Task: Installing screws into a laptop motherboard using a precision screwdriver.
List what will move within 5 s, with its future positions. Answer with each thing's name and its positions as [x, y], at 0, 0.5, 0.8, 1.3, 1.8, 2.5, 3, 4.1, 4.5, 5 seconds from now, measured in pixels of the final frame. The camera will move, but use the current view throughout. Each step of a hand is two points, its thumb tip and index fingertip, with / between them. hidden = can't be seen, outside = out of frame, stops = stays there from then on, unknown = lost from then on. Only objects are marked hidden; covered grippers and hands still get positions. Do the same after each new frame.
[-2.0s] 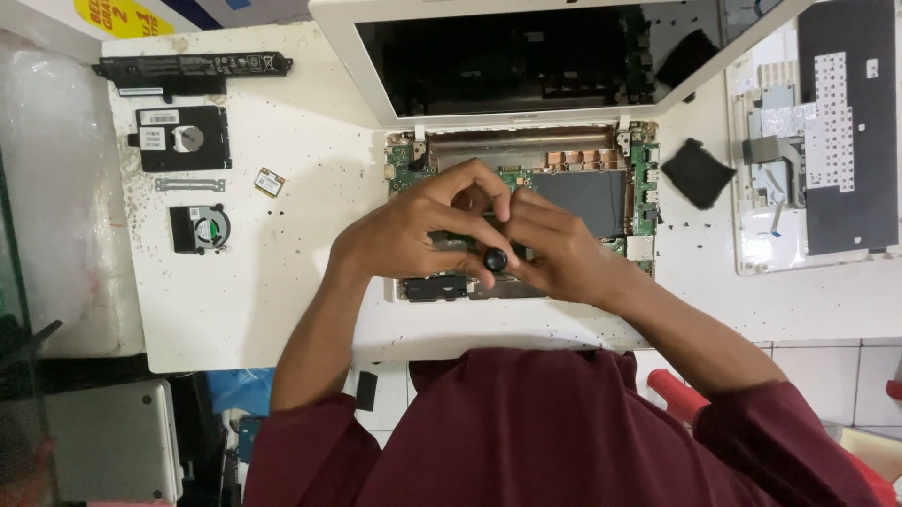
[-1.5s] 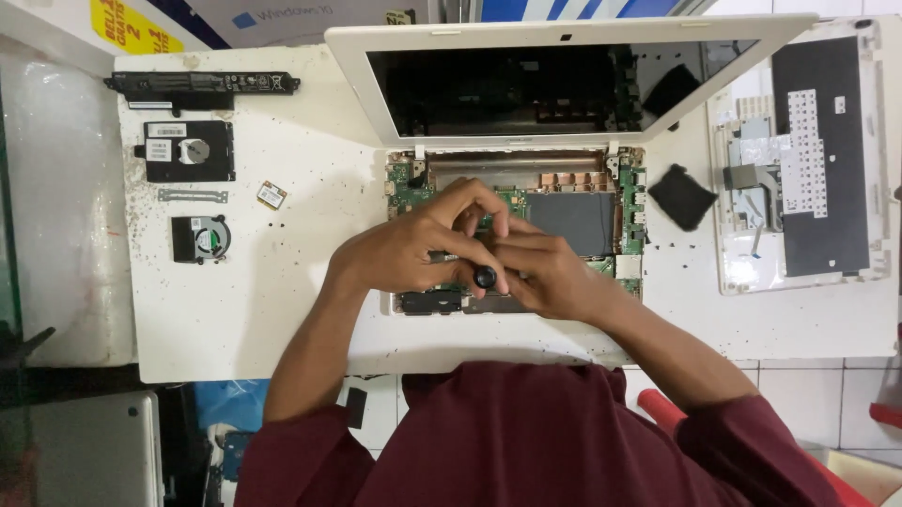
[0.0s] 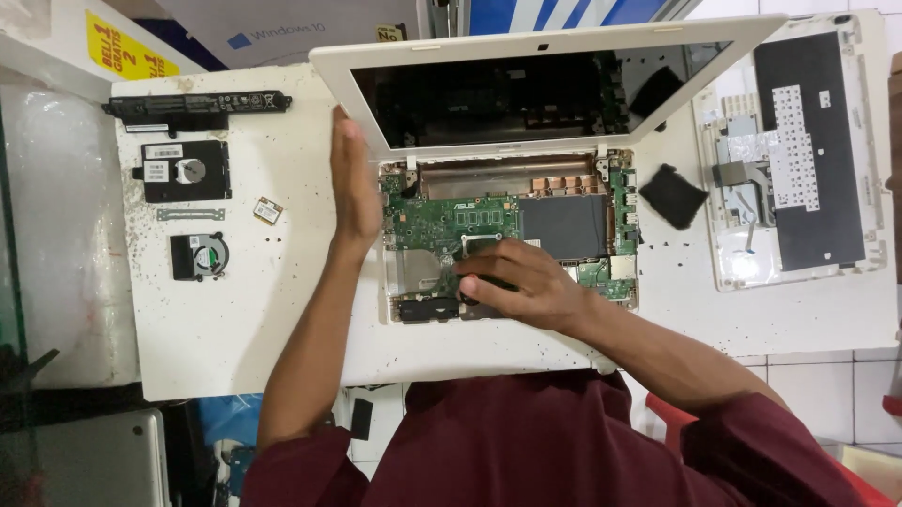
orange and black precision screwdriver: [467, 286] [494, 283] [510, 285] [506, 283] [504, 266] [501, 276] [504, 271] [489, 285] [476, 293] [482, 288]
open white laptop with exposed motherboard: [510, 163] [528, 167] [532, 165] [533, 164] [531, 164] [532, 151] [530, 150] [518, 172] [510, 176] [503, 166]
left hand: [349, 128]/[345, 105] [366, 141]/[390, 124] [363, 142]/[390, 130] [365, 140]/[389, 142] [359, 144]/[388, 139] [379, 138]/[394, 164] [380, 130]/[390, 158] [367, 163]/[388, 145] [359, 158]/[384, 150] [470, 303]/[488, 250]
right hand: [485, 299]/[460, 285] [496, 288]/[487, 287] [504, 285]/[496, 296] [512, 282]/[501, 301] [509, 274]/[496, 278] [506, 290]/[480, 260] [510, 283]/[480, 253] [493, 294]/[484, 290] [474, 296]/[467, 295] [479, 300]/[473, 294]

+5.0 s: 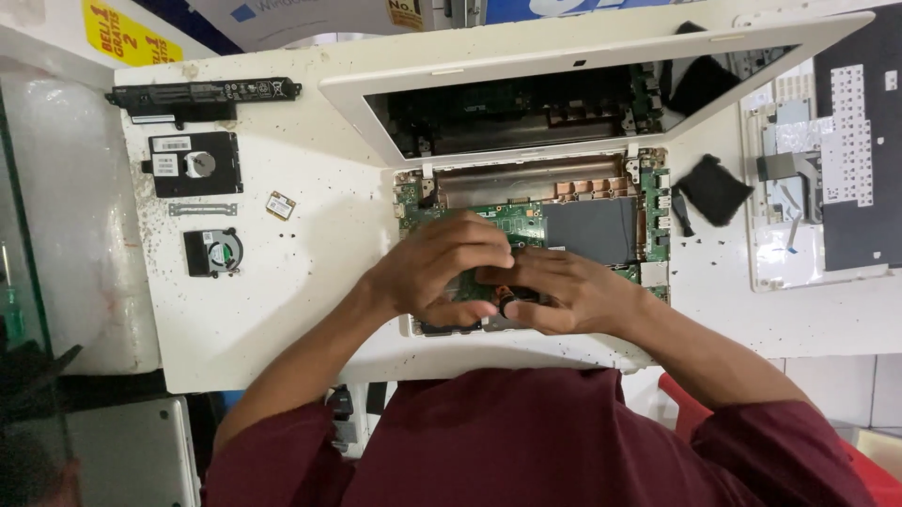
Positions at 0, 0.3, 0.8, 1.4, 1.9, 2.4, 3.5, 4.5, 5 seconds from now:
orange and black precision screwdriver: [505, 299] [504, 299] [501, 301] [501, 311] [500, 310] [498, 306] [500, 309] [509, 312] [502, 322]
left hand: [493, 319]/[513, 262] [510, 318]/[512, 290] [506, 314]/[518, 293] [503, 322]/[518, 300] [496, 318]/[511, 297] [493, 315]/[507, 301] [495, 321]/[508, 303] [498, 318]/[512, 304] [498, 328]/[512, 315]
right hand: [501, 311]/[496, 305] [497, 305]/[494, 305] [502, 309]/[509, 297] [495, 302]/[501, 310] [496, 310]/[508, 309] [505, 310]/[504, 315] [503, 310]/[506, 310] [502, 314]/[520, 313] [491, 320]/[509, 326]

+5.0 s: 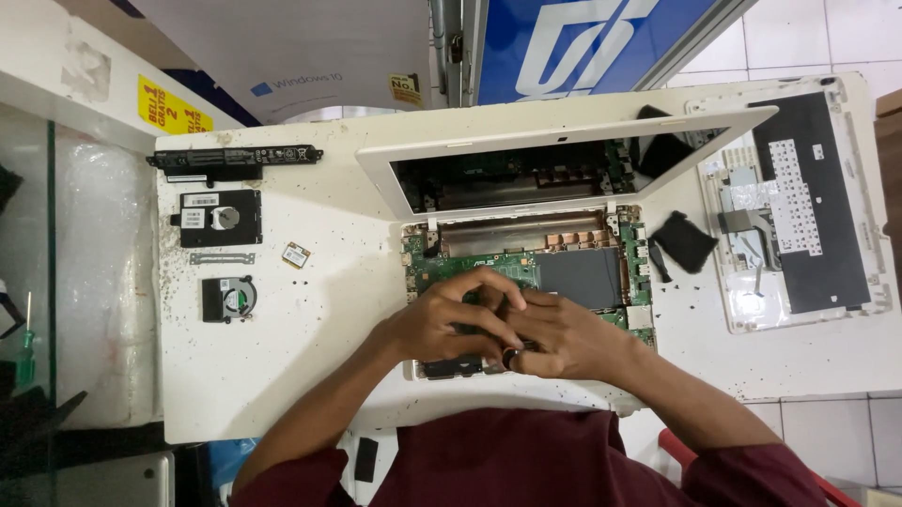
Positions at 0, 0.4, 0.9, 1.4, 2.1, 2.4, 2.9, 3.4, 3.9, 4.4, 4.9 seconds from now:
orange and black precision screwdriver: [509, 353] [495, 348] [480, 323] stops
left hand: [506, 358]/[518, 345] [485, 359]/[494, 328] [476, 329]/[492, 313] [475, 329]/[497, 310] [472, 326]/[485, 314] [475, 321]/[492, 313] [477, 325]/[488, 314] [468, 319]/[487, 317] [476, 339]/[481, 317] [472, 333]/[486, 316] [471, 329]/[484, 315]
right hand: [498, 354]/[514, 359] [520, 348]/[499, 362] [503, 343]/[495, 339] [500, 340]/[490, 339] [500, 341]/[490, 332] [491, 349]/[492, 352] [500, 346]/[482, 345] [494, 342]/[477, 335] [497, 342]/[505, 342] [487, 346]/[488, 335] [491, 343]/[503, 345]

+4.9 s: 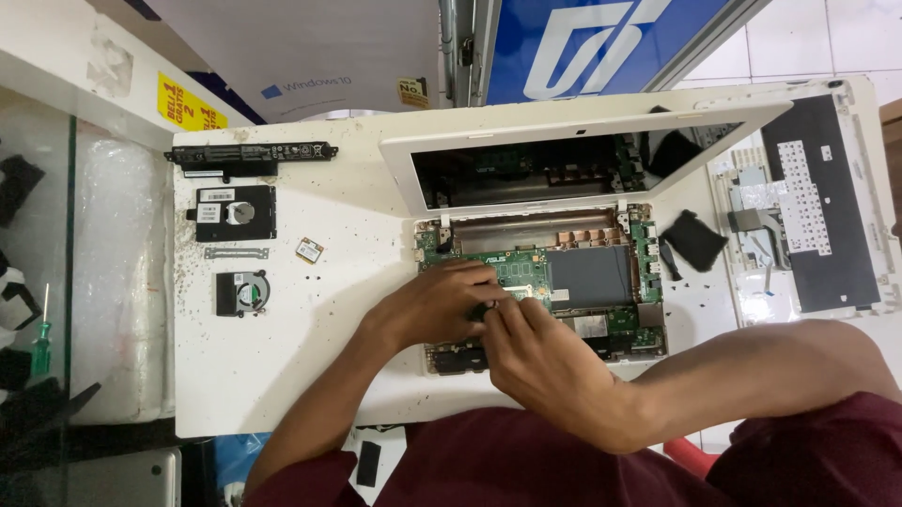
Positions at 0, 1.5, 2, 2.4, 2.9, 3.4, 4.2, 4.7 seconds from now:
right hand: [508, 332]/[519, 335] [522, 334]/[528, 341] [489, 340]/[493, 326] [516, 330]/[534, 343] [509, 336]/[512, 333] [518, 342]/[502, 332] [509, 337]/[514, 331] [513, 340]/[506, 338]

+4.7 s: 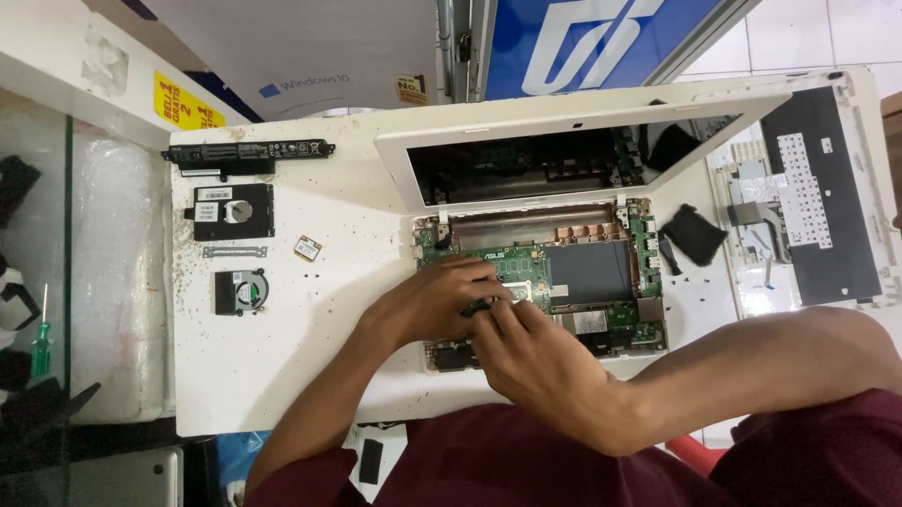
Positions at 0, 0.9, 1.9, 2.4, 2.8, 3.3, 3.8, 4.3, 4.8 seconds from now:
orange and black precision screwdriver: [492, 306] [492, 303] [493, 305] [493, 306] [548, 306] [633, 307] [745, 308] [850, 328] [813, 320]
left hand: [483, 311]/[503, 302] [479, 318]/[503, 299] [483, 319]/[491, 306] [481, 318]/[503, 302] [491, 321]/[502, 302] [489, 336]/[505, 306] [508, 321]/[515, 293] [635, 311]/[639, 300] [694, 299]/[702, 291]
right hand: [511, 335]/[503, 332] [516, 332]/[520, 331] [508, 327]/[518, 325] [510, 337]/[498, 320] [516, 335]/[529, 351] [538, 324]/[546, 311] [702, 314]/[719, 298] [862, 316]/[841, 319] [816, 306]/[799, 309]

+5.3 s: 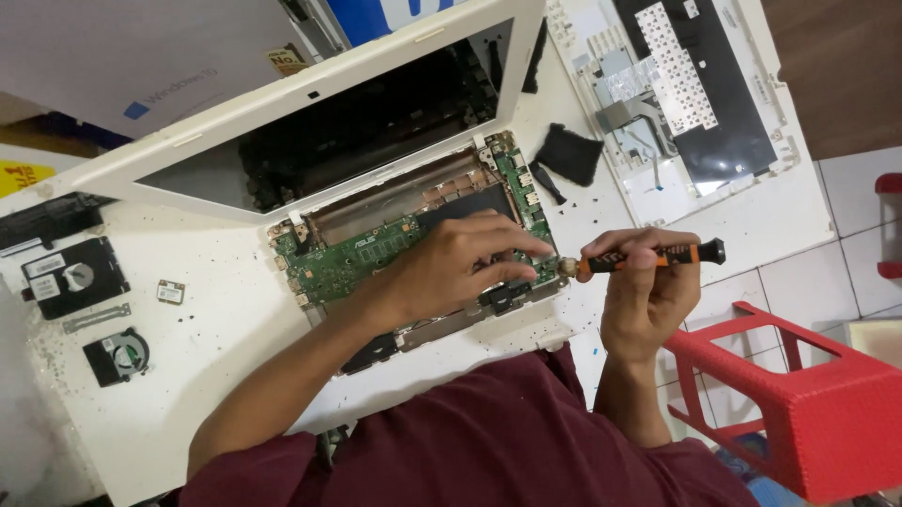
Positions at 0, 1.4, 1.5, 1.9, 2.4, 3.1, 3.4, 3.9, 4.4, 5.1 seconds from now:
orange and black precision screwdriver: [641, 259] [444, 307] [437, 297] [456, 254] [451, 265] [459, 245] [462, 246] [509, 288] [480, 280] [476, 276]
left hand: [539, 274]/[549, 255] [372, 280]/[376, 281] [378, 282]/[376, 280] [368, 283]/[366, 262] [365, 293]/[370, 286] [369, 299]/[359, 279] [366, 298]/[360, 289] [409, 329]/[410, 336] [403, 328]/[399, 336] [406, 321]/[400, 326]
right hand: [651, 250]/[629, 248] [403, 305]/[429, 290] [400, 296]/[424, 283] [442, 253]/[444, 246] [445, 264]/[443, 256] [469, 229]/[454, 232] [472, 234]/[460, 235] [516, 284]/[509, 278] [474, 292]/[539, 218] [466, 288]/[515, 234]

